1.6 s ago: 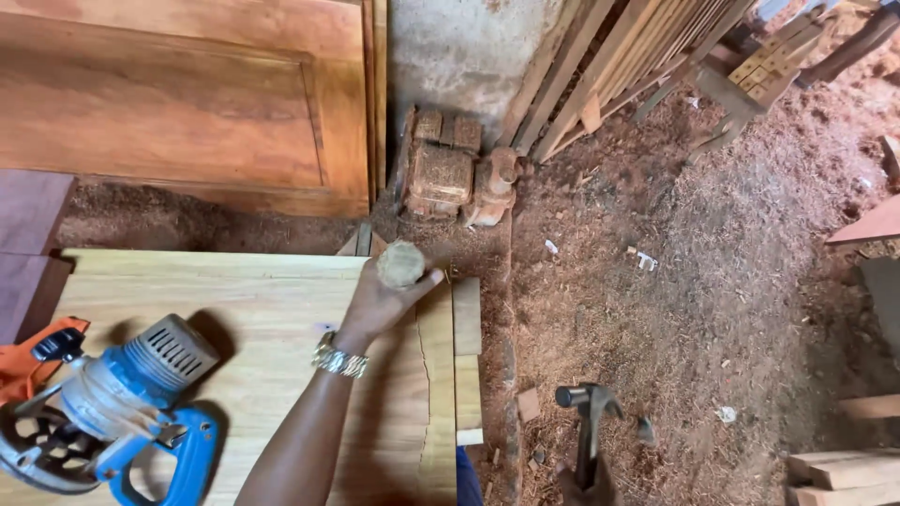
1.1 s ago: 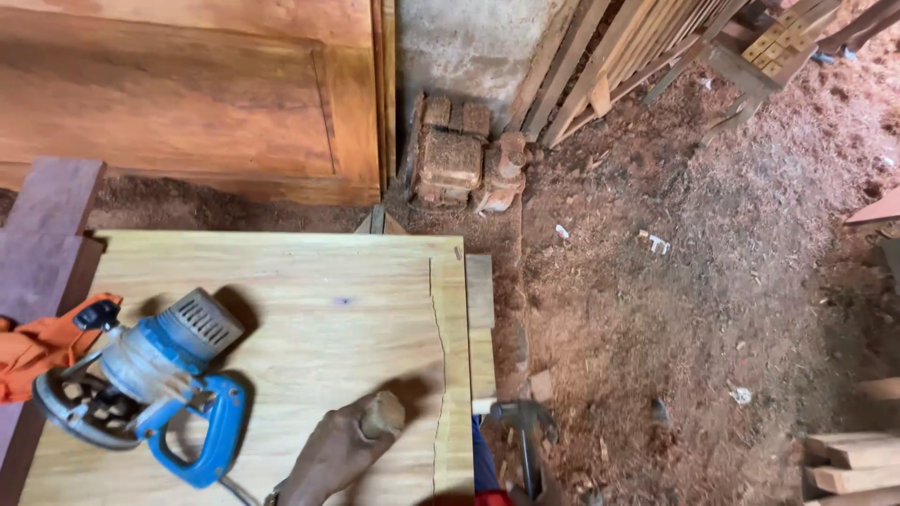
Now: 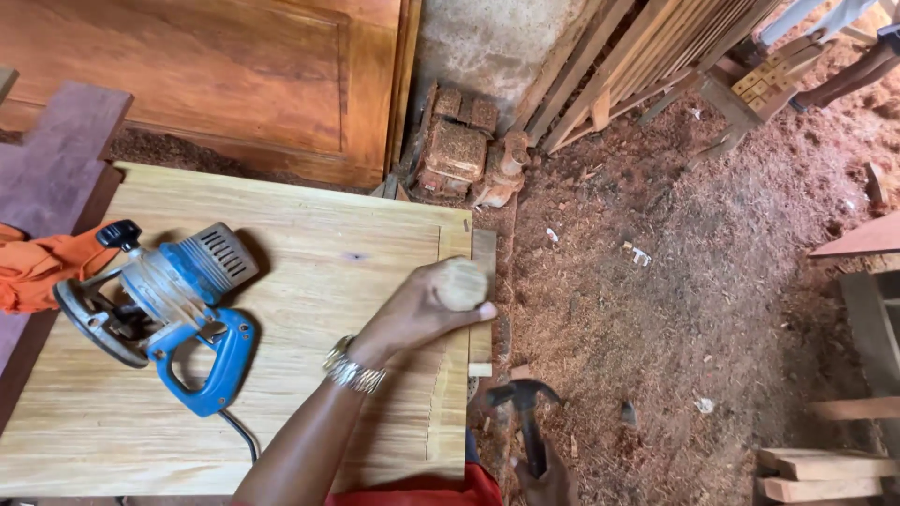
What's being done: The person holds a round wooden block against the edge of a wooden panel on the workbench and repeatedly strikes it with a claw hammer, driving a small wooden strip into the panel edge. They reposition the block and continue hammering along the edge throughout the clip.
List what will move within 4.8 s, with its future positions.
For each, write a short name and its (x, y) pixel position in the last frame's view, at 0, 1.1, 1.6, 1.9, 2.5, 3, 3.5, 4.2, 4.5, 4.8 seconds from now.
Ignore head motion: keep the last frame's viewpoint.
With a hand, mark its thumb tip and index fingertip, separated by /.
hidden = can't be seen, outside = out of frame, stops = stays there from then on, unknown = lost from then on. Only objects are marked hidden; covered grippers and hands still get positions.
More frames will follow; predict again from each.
round wooden block (chisel-like handle): (461, 285) (487, 311) (490, 312) (490, 312) (486, 309) (483, 302) (487, 303) (483, 283) (489, 288) (489, 292)
claw hammer: (529, 422) (555, 428) (554, 425) (553, 426) (552, 426) (551, 428) (550, 427) (549, 416) (558, 409) (564, 389)
left hand: (487, 316)/(477, 288) (505, 341)/(501, 313) (505, 342)/(503, 312) (506, 342)/(503, 315) (503, 339)/(501, 312) (501, 332)/(502, 308) (503, 332)/(503, 306) (501, 313)/(495, 286) (504, 315)/(499, 289) (503, 320)/(503, 293)
right hand: (516, 463)/(529, 443) (532, 463)/(550, 463) (532, 460)/(547, 448) (532, 459)/(547, 452) (532, 462)/(547, 451) (529, 463)/(546, 456) (527, 463)/(545, 465) (524, 451)/(539, 439) (532, 445)/(546, 434) (536, 422)/(549, 411)

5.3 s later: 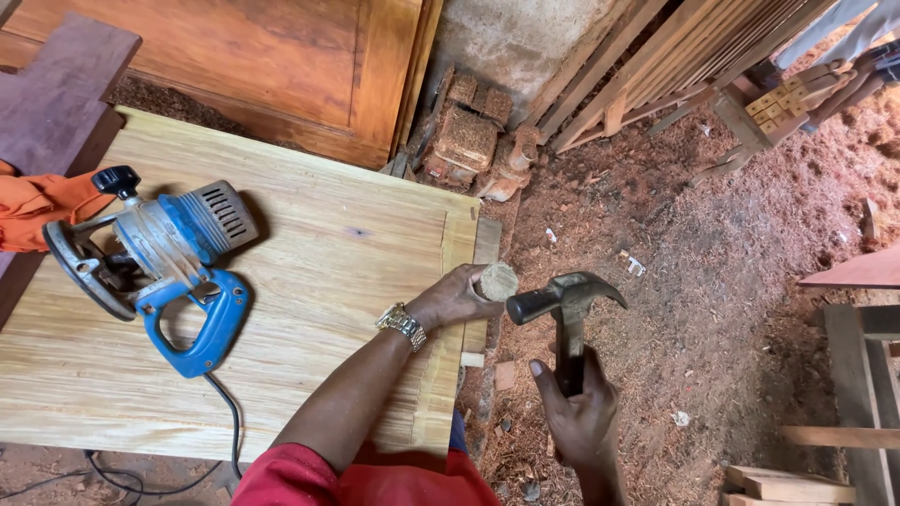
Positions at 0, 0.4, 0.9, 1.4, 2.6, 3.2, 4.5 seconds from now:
claw hammer: (570, 335) (552, 328) (572, 320) (527, 318) (575, 346) (574, 351) (632, 334)
right hand: (539, 365)/(552, 355) (531, 364)/(542, 359) (536, 365)/(550, 353) (531, 366)/(537, 353) (546, 383)/(560, 385) (547, 385)/(562, 386) (581, 355)/(593, 357)

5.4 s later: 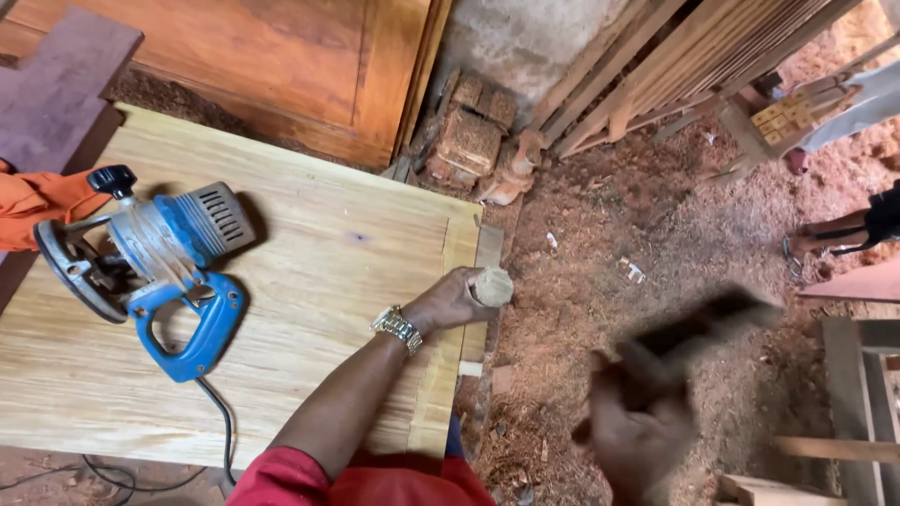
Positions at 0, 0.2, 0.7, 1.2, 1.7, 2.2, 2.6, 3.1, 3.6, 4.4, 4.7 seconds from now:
claw hammer: (668, 351) (577, 332) (551, 335) (566, 343) (564, 344) (566, 343) (583, 335) (522, 310) (774, 390) (757, 404) (531, 325)
right hand: (576, 368)/(591, 370) (546, 366)/(545, 366) (544, 375)/(548, 371) (544, 378)/(552, 376) (542, 381)/(550, 380) (544, 378)/(555, 382) (554, 367)/(564, 367) (539, 345)/(541, 318) (658, 355)/(682, 343) (528, 359)/(528, 337) (532, 372)/(538, 349)

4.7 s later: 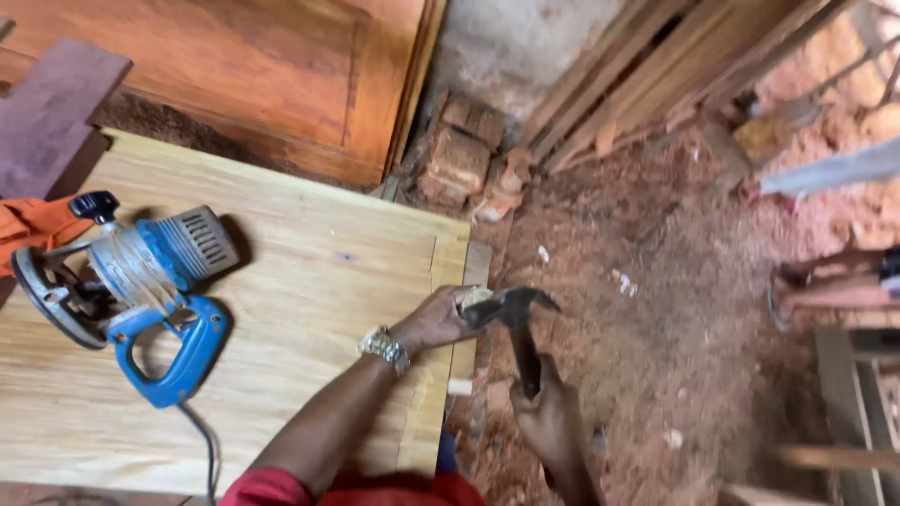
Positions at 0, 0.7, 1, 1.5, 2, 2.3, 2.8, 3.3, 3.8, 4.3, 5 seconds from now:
round wooden block (chisel-like handle): (474, 299) (483, 302) (482, 300) (481, 293) (479, 282) (479, 280) (481, 284) (480, 281) (481, 278) (473, 275) (468, 284)
claw hammer: (520, 337) (555, 346) (559, 345) (555, 345) (557, 346) (559, 344) (556, 339) (552, 330) (563, 317) (512, 315) (505, 323)
left hand: (481, 316)/(495, 306) (495, 328)/(502, 301) (494, 328)/(495, 304) (492, 321)/(498, 296) (492, 311)/(490, 287) (491, 310)/(491, 283) (493, 312)/(494, 287) (489, 309)/(493, 281) (490, 306)/(490, 275) (490, 311)/(492, 289) (488, 314)/(487, 296)
right hand: (522, 384)/(528, 361) (528, 384)/(534, 372) (530, 384)/(535, 375) (529, 384)/(534, 375) (529, 383)/(534, 375) (529, 380)/(536, 371) (529, 377)/(536, 368) (526, 367)/(535, 356) (535, 351)/(546, 337) (519, 358)/(528, 345) (512, 357)/(521, 339)

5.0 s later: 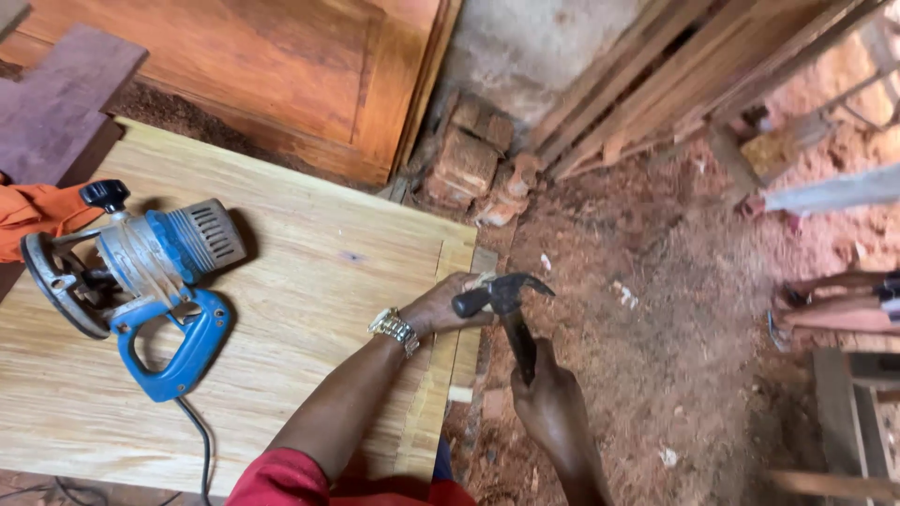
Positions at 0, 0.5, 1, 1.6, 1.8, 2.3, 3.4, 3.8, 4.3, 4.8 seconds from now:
round wooden block (chisel-like handle): (478, 285) (488, 284) (487, 289) (500, 290) (505, 295) (494, 291) (492, 291) (490, 281) (490, 275) (488, 269)
claw hammer: (515, 326) (595, 334) (638, 358) (555, 360) (564, 365) (561, 365) (561, 366) (557, 363) (559, 354) (572, 325)
left hand: (497, 316)/(497, 298) (497, 314)/(499, 289) (495, 313)/(498, 289) (512, 318)/(517, 292) (516, 324)/(519, 299) (506, 318)/(509, 290) (502, 318)/(506, 287) (503, 311)/(499, 283) (497, 303)/(500, 278) (498, 300)/(497, 270)
right hand: (520, 361)/(530, 343) (553, 362)/(545, 363) (568, 350)/(561, 369) (531, 392)/(542, 375) (538, 395)/(550, 383) (531, 395)/(540, 386) (532, 397)/(541, 388) (530, 394)/(540, 386) (530, 387)/(541, 379) (544, 357)/(554, 350)

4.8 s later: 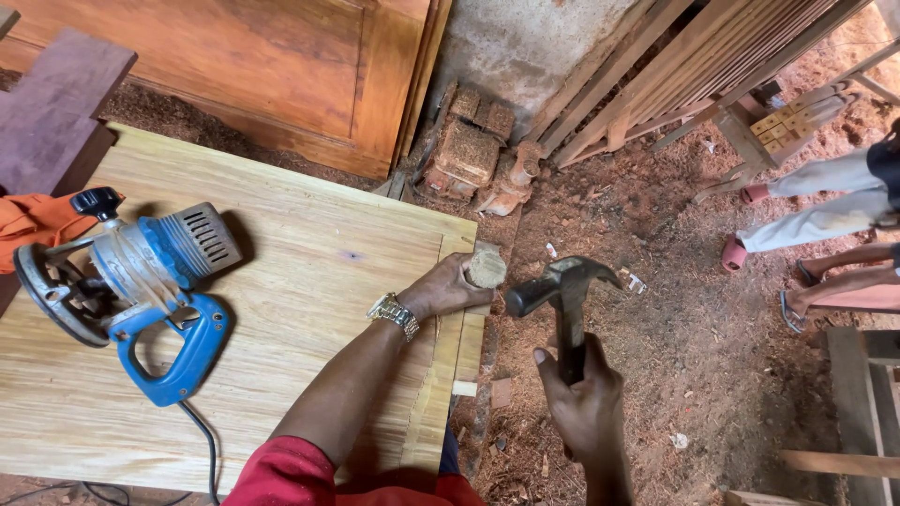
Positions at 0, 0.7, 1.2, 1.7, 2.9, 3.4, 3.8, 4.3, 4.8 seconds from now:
round wooden block (chisel-like handle): (485, 268) (487, 276) (476, 277) (473, 265) (475, 290) (493, 284) (487, 286) (488, 284) (484, 276)
claw hammer: (570, 323) (601, 300) (560, 293) (511, 299) (515, 329) (554, 333) (553, 336) stops
left hand: (495, 299)/(494, 269) (494, 305)/(498, 276) (491, 307)/(494, 280) (490, 308)/(492, 284) (496, 329)/(492, 311) (504, 315)/(509, 285) (498, 313)/(501, 288) (499, 314)/(496, 285) (494, 303)/(496, 276)
right hand: (541, 356)/(552, 348) (555, 325)/(570, 321) (536, 340)/(541, 305) (525, 349)/(532, 326) (527, 370)/(530, 349) (538, 370)/(547, 359) (536, 373)/(543, 361) stops

